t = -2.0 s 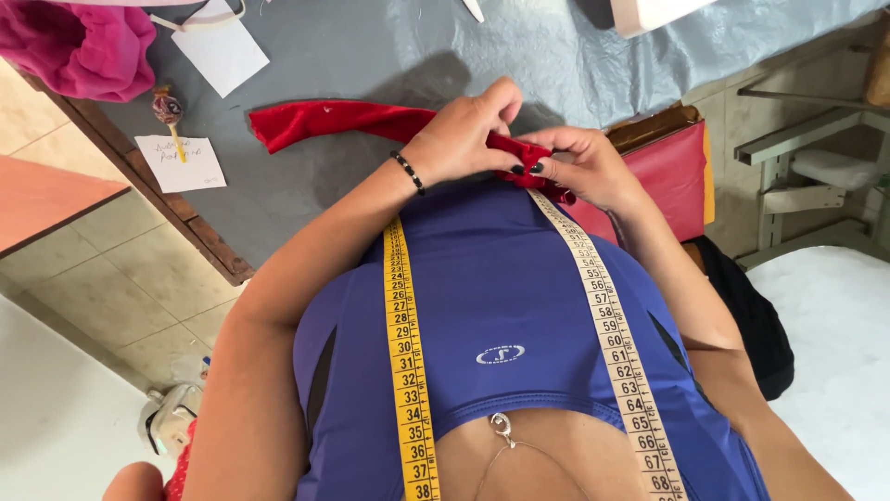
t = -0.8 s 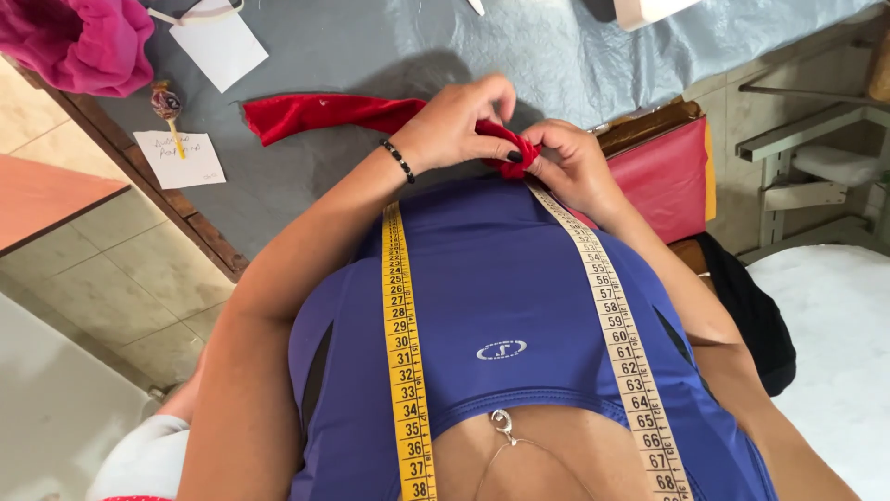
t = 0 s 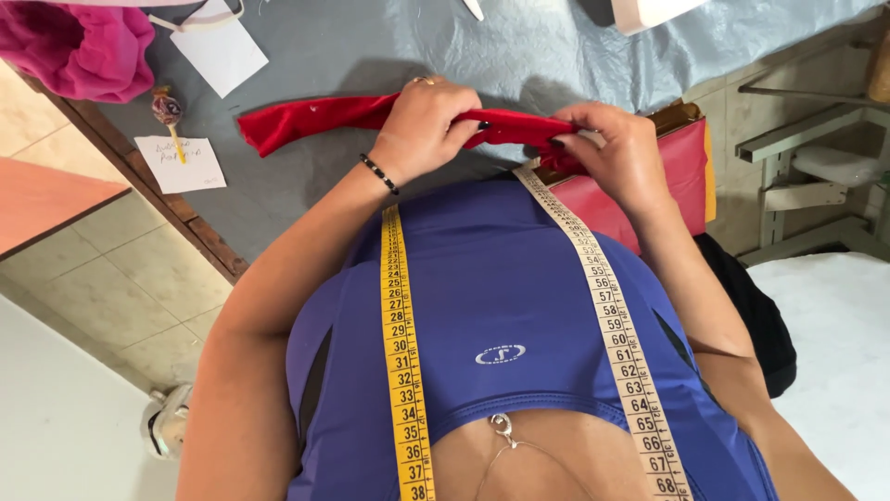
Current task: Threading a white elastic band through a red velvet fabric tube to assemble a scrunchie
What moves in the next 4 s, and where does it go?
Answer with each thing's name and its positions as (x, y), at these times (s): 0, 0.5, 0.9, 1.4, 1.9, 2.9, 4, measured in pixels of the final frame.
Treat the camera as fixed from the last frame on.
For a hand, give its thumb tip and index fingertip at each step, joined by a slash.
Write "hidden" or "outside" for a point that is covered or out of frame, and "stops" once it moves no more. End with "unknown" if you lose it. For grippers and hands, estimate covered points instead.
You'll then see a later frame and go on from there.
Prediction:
red velvet fabric tube: (473, 122) (406, 117) (469, 128) (473, 139) (478, 142) (486, 126) (498, 151)
left hand: (474, 117)/(471, 127) (499, 140)/(492, 132) (488, 135)/(491, 133) (495, 147)/(490, 140) (500, 156)/(480, 154) (484, 119)/(471, 127) (494, 154)/(493, 153)
right hand: (560, 137)/(554, 124) (530, 130)/(522, 127) (522, 135)/(520, 135) (509, 148)/(508, 135) (512, 155)/(497, 125) (548, 136)/(550, 123) (509, 161)/(516, 150)

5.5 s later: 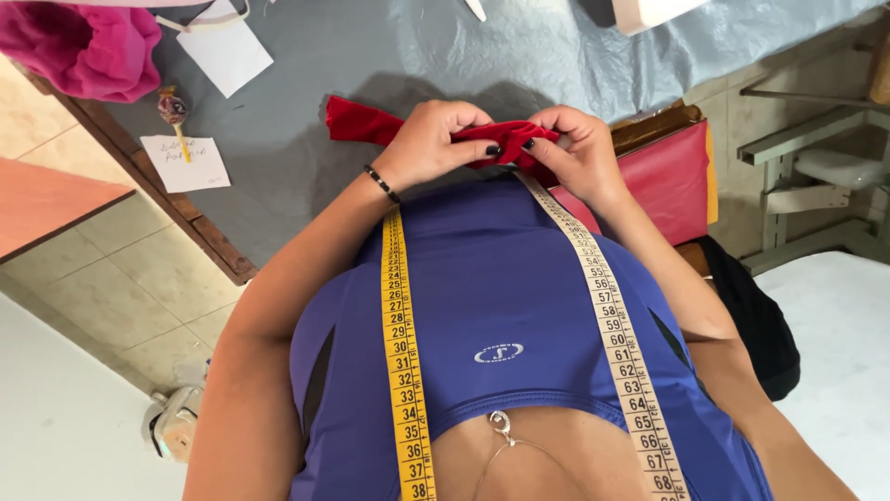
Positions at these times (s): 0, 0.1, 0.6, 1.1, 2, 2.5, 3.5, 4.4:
red velvet fabric tube: (487, 139) (495, 143) (495, 137) (499, 129) (497, 136) (505, 151) (501, 150) (506, 143)
left hand: (499, 153)/(497, 137) (501, 151)/(500, 141) (508, 149)/(502, 128) (476, 124)/(480, 127) (497, 135)/(489, 140) (504, 141)/(489, 150) (512, 139)/(500, 143) (495, 148)/(494, 136)
right hand: (520, 145)/(523, 133) (510, 156)/(515, 141) (519, 140)/(519, 137) (539, 142)/(538, 111) (515, 136)/(513, 130) (518, 151)/(509, 147) (515, 150)/(519, 143) (517, 136)/(520, 135)

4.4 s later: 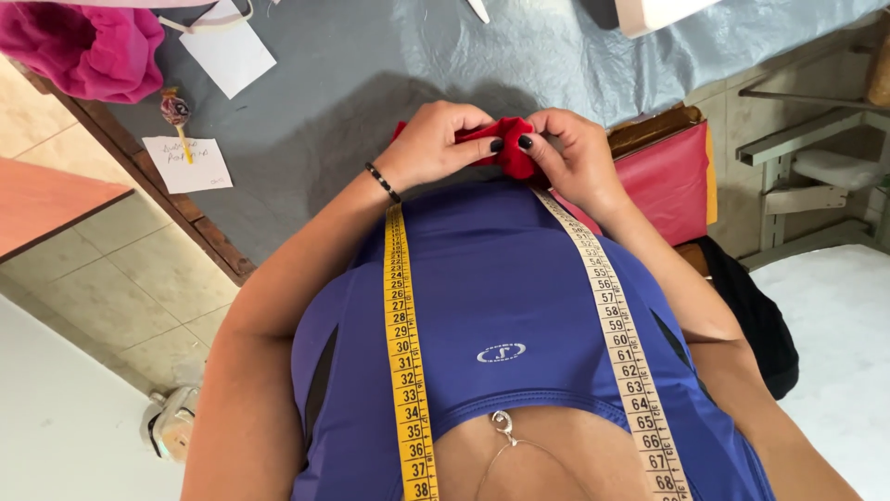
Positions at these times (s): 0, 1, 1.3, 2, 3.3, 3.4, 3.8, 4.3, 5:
red velvet fabric tube: (509, 143) (505, 149) (502, 151) (492, 168) (486, 138) (491, 141) (494, 153) (495, 170) (496, 170)
left hand: (499, 149)/(497, 137) (502, 152)/(500, 136) (501, 142)/(500, 131) (499, 164)/(485, 161) (466, 143)/(472, 124) (483, 157)/(485, 134) (485, 162)/(487, 148) (495, 176)/(491, 169) (510, 190)/(489, 149)
right hand: (520, 137)/(524, 136) (512, 150)/(514, 147) (501, 165)/(503, 156) (502, 171)/(509, 161) (501, 149)/(506, 144) (497, 156)/(501, 150) (499, 168)/(503, 164) (499, 184)/(494, 155) (501, 174)/(498, 169)

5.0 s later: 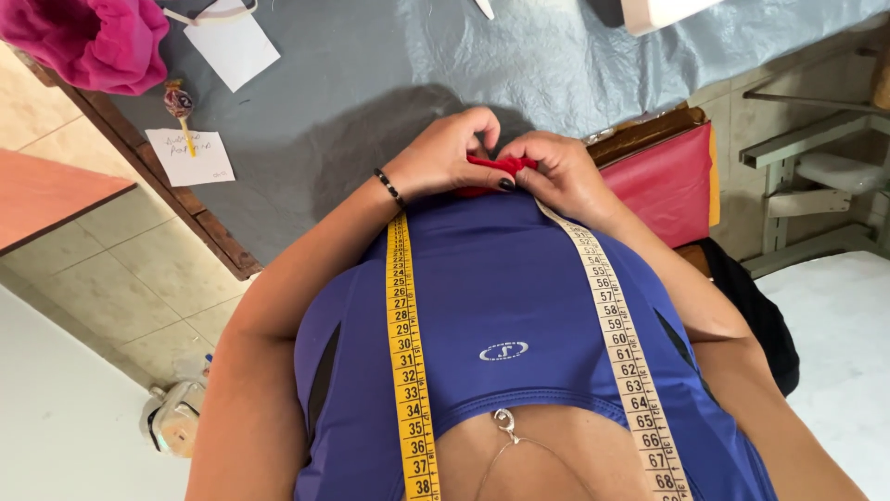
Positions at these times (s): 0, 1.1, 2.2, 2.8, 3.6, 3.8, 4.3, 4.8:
red velvet fabric tube: (499, 168) (507, 136) (483, 141) (511, 116) (506, 96) (505, 79) (523, 83) (489, 106)
left hand: (513, 188)/(493, 148) (464, 128)/(455, 132) (488, 131)/(477, 140) (498, 91)/(518, 57) (526, 99)/(513, 75) (530, 109)/(518, 84) (518, 116)/(521, 70) (511, 124)/(501, 102)
right hand: (505, 173)/(502, 167) (526, 160)/(522, 100) (503, 135)/(501, 133) (519, 101)/(520, 101) (511, 118)/(523, 113) (508, 131)/(541, 98) (516, 125)/(523, 114) (504, 131)/(513, 115)

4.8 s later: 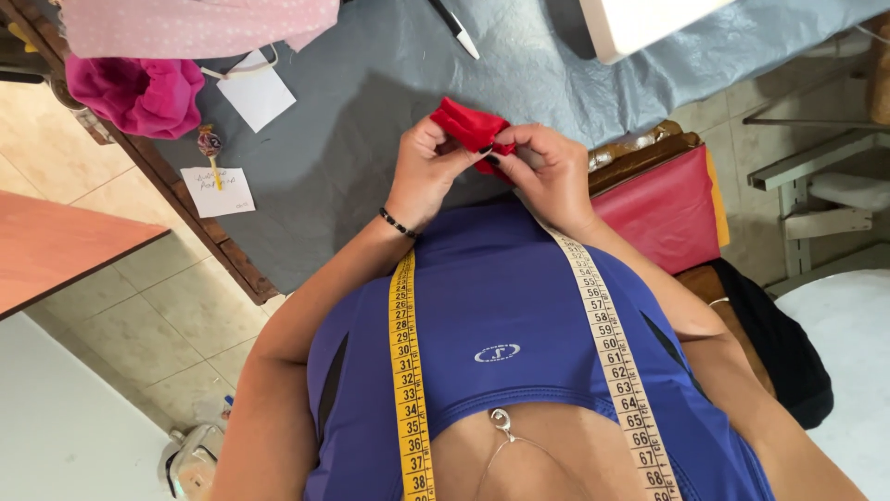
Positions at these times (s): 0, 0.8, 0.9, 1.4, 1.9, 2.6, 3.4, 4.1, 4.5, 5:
red velvet fabric tube: (474, 131) (474, 131) (475, 136) (479, 184) (480, 186) (467, 149) (472, 154) stops
left hand: (494, 144)/(484, 126) (487, 144)/(472, 104) (480, 164)/(458, 111) (477, 217)/(457, 153) (484, 199)/(484, 181) (473, 147)/(474, 160) (475, 147)/(469, 164) (476, 165)/(468, 182) (478, 159)/(459, 184) (463, 126)/(439, 126)
right hand: (490, 152)/(496, 138) (509, 145)/(521, 116) (520, 146)/(530, 120) (505, 176)/(501, 144) (503, 186)/(492, 160) (486, 138)/(480, 128) (489, 136)/(499, 141) (486, 150)/(480, 144) (491, 147)/(481, 140) (485, 153)/(483, 148)

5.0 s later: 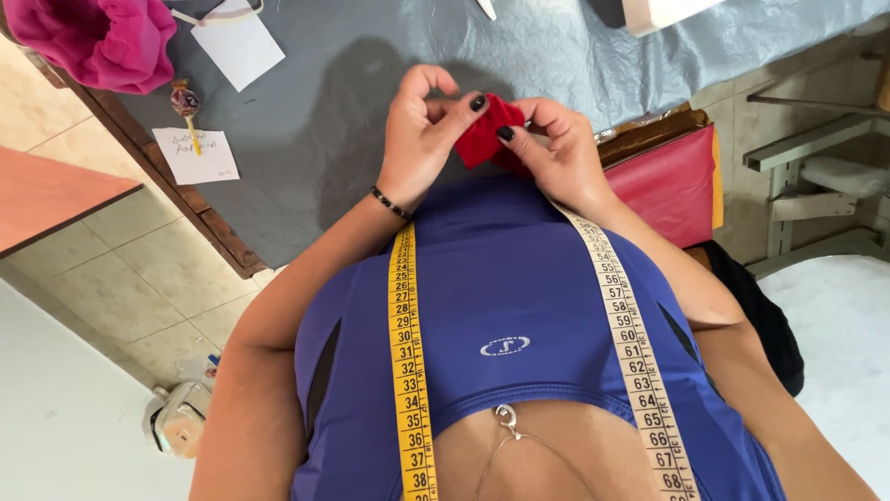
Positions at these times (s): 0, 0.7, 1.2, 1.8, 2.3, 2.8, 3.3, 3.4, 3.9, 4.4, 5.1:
red velvet fabric tube: (491, 135) (504, 121) (500, 125) (506, 126) (451, 133) (447, 137) (460, 133) (458, 130) (461, 148) (458, 133) (481, 63)
white elastic band: hidden hidden hidden (636, 106) (558, 115) (488, 124) (426, 132) (424, 131) (436, 128) (440, 90) (431, 87)
left hand: (482, 97)/(453, 94) (465, 126)/(474, 120) (485, 133)/(483, 127) (410, 135)/(414, 137) (401, 142)/(401, 144) (402, 142)/(405, 141) (400, 131)/(405, 134) (401, 129)/(407, 133) (398, 123)/(404, 125) (450, 94)/(456, 82) (439, 91)/(445, 76)
right hand: (503, 128)/(500, 122) (519, 109)/(514, 102) (498, 119)/(504, 114) (702, 64)/(682, 49) (468, 132)/(471, 133) (451, 152)/(447, 115) (469, 143)/(472, 122) (455, 140)/(458, 110) (453, 138)/(454, 141) (454, 116)/(451, 109) (536, 111)/(544, 75)

